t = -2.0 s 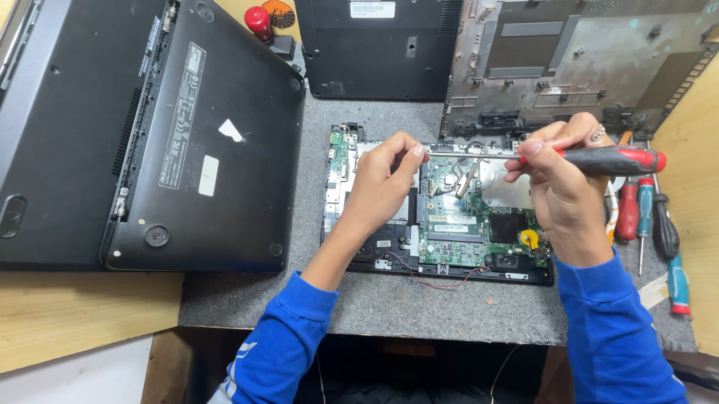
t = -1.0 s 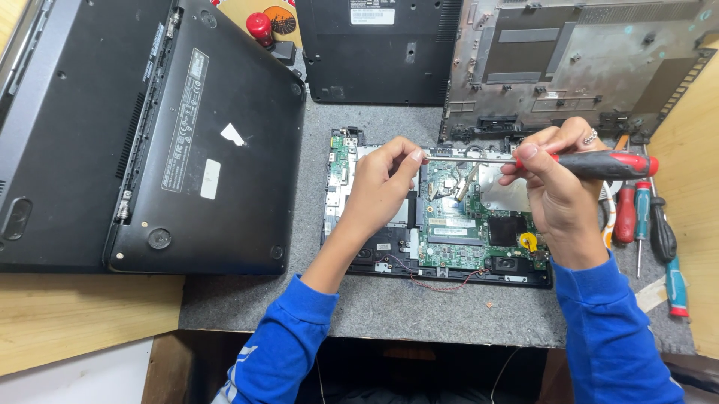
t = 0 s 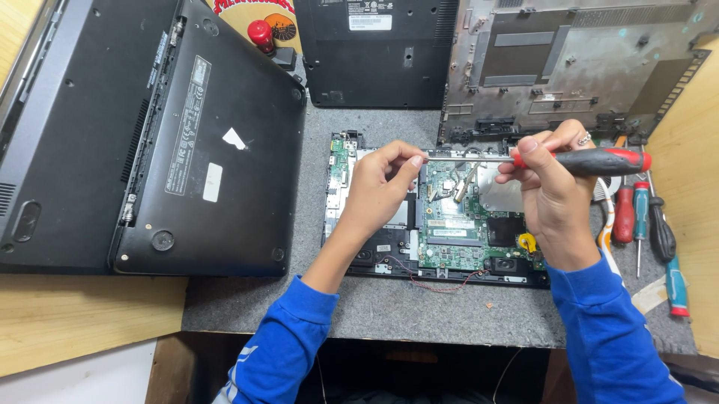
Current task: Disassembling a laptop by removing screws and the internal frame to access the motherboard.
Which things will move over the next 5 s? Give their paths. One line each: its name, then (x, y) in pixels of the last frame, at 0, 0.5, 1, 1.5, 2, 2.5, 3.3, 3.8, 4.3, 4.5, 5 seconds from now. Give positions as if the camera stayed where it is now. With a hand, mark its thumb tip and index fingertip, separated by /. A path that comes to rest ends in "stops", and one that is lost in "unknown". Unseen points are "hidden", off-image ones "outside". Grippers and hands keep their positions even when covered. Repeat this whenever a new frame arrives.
red and black screwdriver: (558, 162) (565, 159) (574, 158) (580, 157) (627, 169) (574, 162) (486, 171) (482, 183) (490, 176) (490, 172) (494, 166)
left hand: (418, 160)/(426, 163) (417, 193)/(409, 187) (408, 182)/(408, 187) (413, 189)/(412, 194) (477, 144)/(468, 165) (479, 143)/(482, 158) (454, 161)/(469, 149) (445, 182)/(453, 169) (455, 186)/(453, 169) (448, 186)/(453, 167) (454, 183)/(455, 163)
right hand: (524, 142)/(545, 153) (566, 125)/(565, 151) (583, 122)/(575, 149) (589, 121)/(580, 148) (644, 112)/(613, 136) (519, 159)/(531, 159) (496, 173)/(482, 164) (482, 187)/(470, 186) (484, 181)/(485, 190) (486, 178)/(491, 188) (482, 166)/(485, 170)

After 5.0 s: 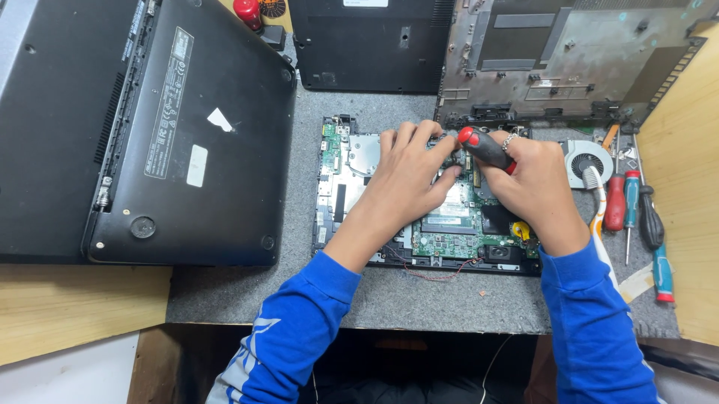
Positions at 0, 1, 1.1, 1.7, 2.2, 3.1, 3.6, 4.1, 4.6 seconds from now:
red and black screwdriver: (492, 153) (490, 153) (491, 154) (494, 152) (620, 132) (586, 149) (582, 148) (578, 143) (533, 88)
left hand: (452, 170)/(453, 149) (453, 171)/(455, 152) (452, 171)/(454, 151) (453, 171)/(459, 149) (456, 168)/(459, 151) (458, 170)/(464, 150) (460, 169)/(466, 149) (460, 169)/(466, 148) (474, 152)/(472, 131)
right hand: (481, 152)/(483, 157) (480, 157)/(482, 160) (482, 156)/(483, 158) (481, 153)/(484, 157) (595, 118)/(581, 114) (567, 134)/(555, 142) (562, 135)/(551, 141) (554, 114)/(551, 140) (492, 65)/(522, 112)

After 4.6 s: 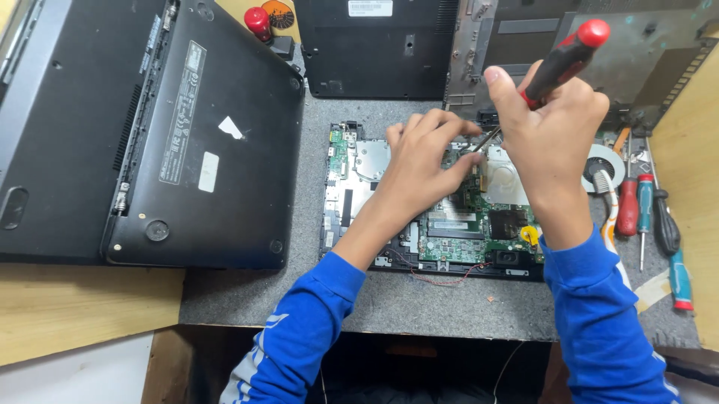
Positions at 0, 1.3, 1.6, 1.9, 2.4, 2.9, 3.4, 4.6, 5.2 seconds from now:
red and black screwdriver: (537, 92) (531, 82) (538, 91) (538, 92) (535, 93) (536, 90) (543, 86) (521, 93) (520, 98)
left hand: (479, 156)/(477, 135) (504, 142)/(503, 122) (500, 132)/(510, 134) (503, 142)/(496, 145) (499, 139)/(495, 147) (503, 140)/(496, 141) (493, 140)/(492, 143) (496, 133)/(492, 136) (489, 133)/(490, 146)
right hand: (495, 70)/(526, 116) (506, 98)/(507, 67) (522, 108)/(516, 71) (491, 119)/(525, 99) (505, 113)/(510, 63) (518, 104)/(513, 66) (506, 95)/(537, 84) (492, 106)/(507, 82) (520, 104)/(515, 80)

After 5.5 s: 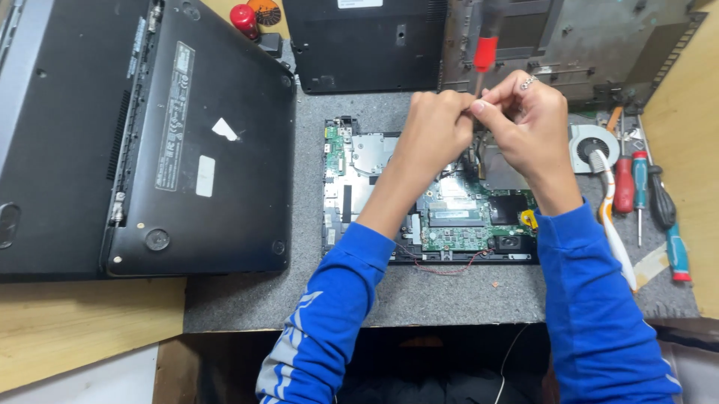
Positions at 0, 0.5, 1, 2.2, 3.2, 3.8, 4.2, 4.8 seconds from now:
red and black screwdriver: (484, 56) (504, 84) (562, 63) (480, 100) (652, 57) outside outside (553, 44)
gray metallic laptop bottom cover: (564, 40) (564, 40) (564, 40) (564, 40) (562, 5) outside (425, 10) (439, 22)
black Acer laptop with white label: (366, 38) (366, 38) (366, 38) (366, 38) (366, 38) (366, 38) (366, 38) (431, 94)
left hand: (464, 112)/(468, 124) (486, 123)/(474, 139) (463, 94)/(466, 98) (481, 89)/(477, 80) outside outside (300, 48)/(299, 38) (327, 18)/(312, 16)
right hand: (476, 101)/(486, 109) (497, 99)/(496, 92) (560, 60)/(562, 66) (468, 118)/(483, 91) (640, 54)/(642, 75) outside outside (515, 62)/(559, 34)

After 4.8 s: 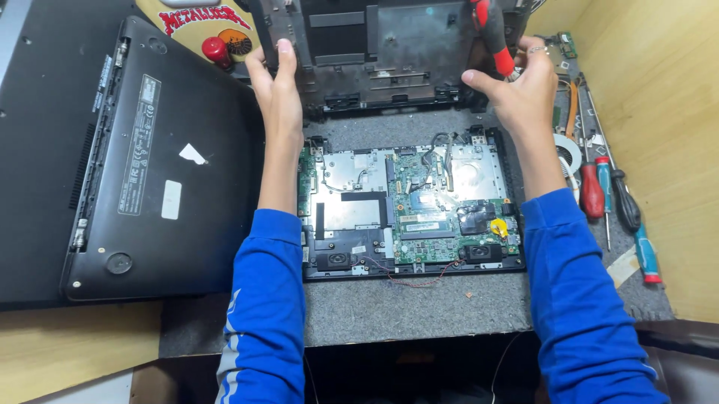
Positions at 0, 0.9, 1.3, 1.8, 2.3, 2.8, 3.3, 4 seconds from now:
red and black screwdriver: (502, 58) (561, 46) (539, 25) outside outside (488, 27) (520, 38) (617, 90)
gray metallic laptop bottom cover: (393, 43) (422, 20) (397, 12) outside outside outside (384, 5) (477, 79)
black Acer laptop with white label: (393, 109) (416, 74) (400, 87) (478, 45) (461, 51) (344, 71) (386, 91) (487, 5)
left hand: (282, 44)/(272, 42) outside (279, 17)/(273, 29) outside outside outside outside (361, 87)/(344, 44)
right hand: (468, 76)/(507, 49) (510, 39)/(545, 21) (490, 30)/(518, 20) outside outside (449, 19)/(473, 10) (479, 46)/(497, 25) (557, 98)/(595, 42)

